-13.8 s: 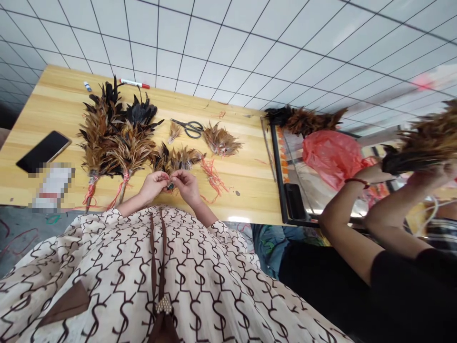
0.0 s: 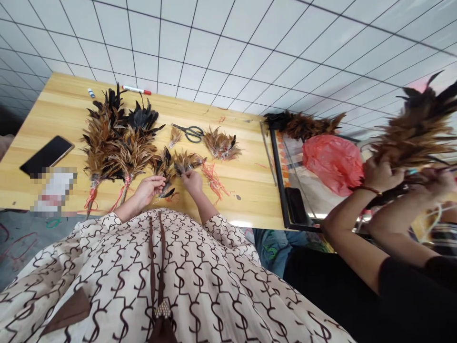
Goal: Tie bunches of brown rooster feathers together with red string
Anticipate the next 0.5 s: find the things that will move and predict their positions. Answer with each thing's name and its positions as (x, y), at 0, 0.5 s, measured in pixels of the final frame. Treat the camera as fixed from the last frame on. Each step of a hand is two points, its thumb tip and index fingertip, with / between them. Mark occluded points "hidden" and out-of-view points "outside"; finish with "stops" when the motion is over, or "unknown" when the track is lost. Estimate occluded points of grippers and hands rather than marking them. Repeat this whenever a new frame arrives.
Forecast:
left hand: (165, 183)/(164, 179) (175, 180)/(172, 180)

